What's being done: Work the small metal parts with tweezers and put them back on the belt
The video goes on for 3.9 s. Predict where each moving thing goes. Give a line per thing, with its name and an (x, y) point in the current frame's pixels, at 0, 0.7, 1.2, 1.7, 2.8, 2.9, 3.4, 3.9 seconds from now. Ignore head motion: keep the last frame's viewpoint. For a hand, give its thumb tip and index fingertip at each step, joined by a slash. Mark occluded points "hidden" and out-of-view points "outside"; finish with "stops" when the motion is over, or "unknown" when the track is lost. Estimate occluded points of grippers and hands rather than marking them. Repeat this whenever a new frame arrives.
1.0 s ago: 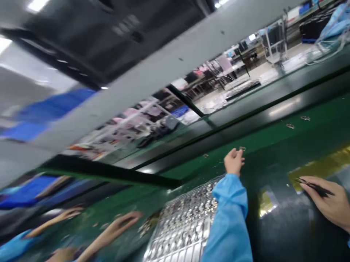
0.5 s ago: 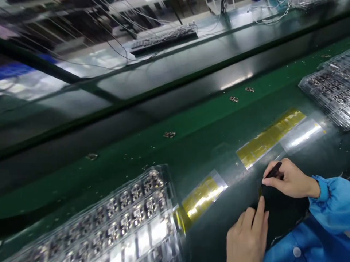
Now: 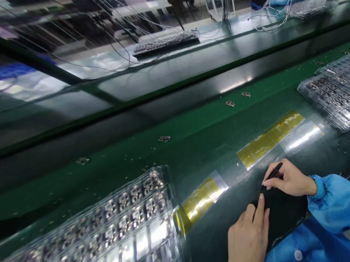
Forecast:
black tweezers: (272, 175) (276, 142) (276, 134) (276, 142) (265, 159) stops
small metal part: (230, 104) (230, 104) (217, 91) (240, 169) (242, 168) stops
left hand: (264, 213)/(263, 196) (229, 120)/(225, 120) (217, 95)/(214, 99) (233, 166)/(233, 170) (248, 171)/(239, 166) stops
right hand: (264, 183)/(265, 184) (264, 145)/(267, 146) (267, 135)/(269, 137) (268, 143)/(267, 145) (257, 158)/(259, 160) stops

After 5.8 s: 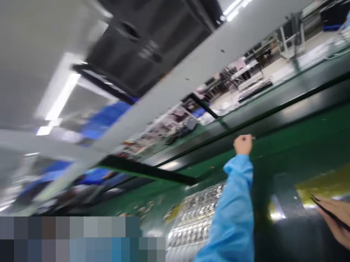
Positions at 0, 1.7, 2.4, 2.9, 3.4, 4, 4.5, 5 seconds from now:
black tweezers: (330, 213) (346, 199) (339, 199) (337, 200) (337, 200) (338, 200) (337, 202) (344, 224)
small metal part: (253, 138) (242, 154) stops
right hand: (320, 212)/(315, 203) (337, 196)/(338, 199) (326, 195)/(330, 199) (325, 196)/(329, 201) (324, 195)/(328, 201) (324, 195)/(329, 202) (323, 198)/(328, 203) (328, 220)/(325, 217)

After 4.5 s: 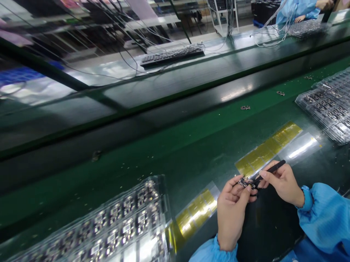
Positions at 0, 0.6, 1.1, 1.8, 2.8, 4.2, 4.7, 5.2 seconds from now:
black tweezers: (270, 171) (275, 188) (271, 159) (271, 187) (273, 166) (266, 162) (265, 166) (265, 168)
small metal part: (247, 182) (247, 183) (207, 143) (89, 166) stops
small metal part: (246, 108) (246, 108) (246, 108) (246, 108) (246, 108) (250, 180) (244, 180) (245, 179)
left hand: (251, 185)/(242, 178) (250, 184)/(241, 179) (212, 141)/(203, 137) (260, 247)/(263, 226) (247, 214)/(247, 196) (252, 181)/(244, 175) stops
right hand: (260, 172)/(263, 175) (264, 190)/(262, 189) (264, 160)/(261, 155) (262, 197)/(264, 197) (262, 173)/(265, 175) (258, 162)/(259, 164) (256, 167)/(259, 169) (255, 168)/(258, 170)

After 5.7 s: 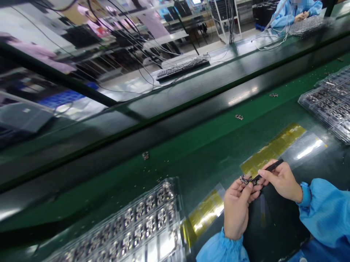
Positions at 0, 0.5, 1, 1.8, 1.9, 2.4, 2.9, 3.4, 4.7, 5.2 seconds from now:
black tweezers: (268, 170) (268, 170) (272, 178) (267, 179) (267, 180) (273, 188) (273, 192) (272, 184) (277, 144) (264, 165)
small metal part: (246, 180) (245, 181) (246, 181) (178, 142) stops
small metal part: (239, 117) (239, 117) (239, 117) (239, 117) (239, 117) (239, 117) (239, 117) (239, 117) (220, 151) (246, 182)
left hand: (255, 182)/(250, 178) (254, 183)/(249, 178) (254, 182)/(250, 180) (185, 145)/(178, 144) (195, 160)/(188, 156) (268, 244)/(268, 223) (267, 239)/(265, 217) (260, 237)/(259, 216) (214, 154)/(213, 155) (252, 182)/(251, 176)
right hand: (258, 172)/(261, 173) (258, 171)/(261, 174) (262, 179)/(259, 178) (260, 182)/(255, 177) (259, 181)/(255, 177) (264, 200)/(267, 199) (264, 206)/(267, 206) (262, 196)/(267, 192) (268, 145)/(269, 148) (254, 166)/(258, 168)

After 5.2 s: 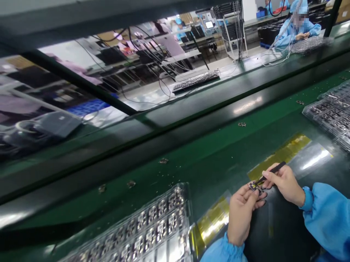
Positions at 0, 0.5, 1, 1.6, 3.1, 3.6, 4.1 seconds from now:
black tweezers: (271, 172) (269, 174) (268, 175) (268, 176) hidden (278, 158) (284, 193)
small metal part: (255, 187) (252, 186) (252, 185) (253, 185) hidden hidden (162, 173)

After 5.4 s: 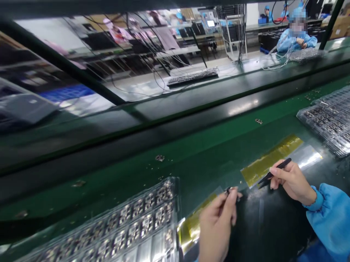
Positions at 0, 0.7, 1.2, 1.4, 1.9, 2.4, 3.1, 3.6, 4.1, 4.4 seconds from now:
black tweezers: (275, 172) (267, 174) (267, 174) (267, 174) (267, 175) (275, 177) (270, 179) (272, 203) (274, 202) (276, 198)
small metal part: (232, 192) (244, 182) (244, 181) (244, 181) (244, 181) (242, 180) (198, 149) stops
left hand: (237, 196)/(239, 194) (252, 186)/(250, 183) (253, 186)/(251, 183) (253, 186)/(251, 184) (253, 186)/(252, 185) (252, 188)/(250, 188) (213, 175)/(209, 170) (264, 255)/(265, 233) (264, 253)/(265, 231) (263, 252)/(265, 231)
right hand: (270, 170)/(272, 172) (259, 174)/(262, 176) (258, 175)/(262, 177) (258, 175)/(262, 177) (258, 175)/(261, 177) (267, 182)/(263, 177) (263, 183)/(260, 179) (264, 214)/(267, 212) (265, 215)/(268, 212) (265, 211)/(270, 208)

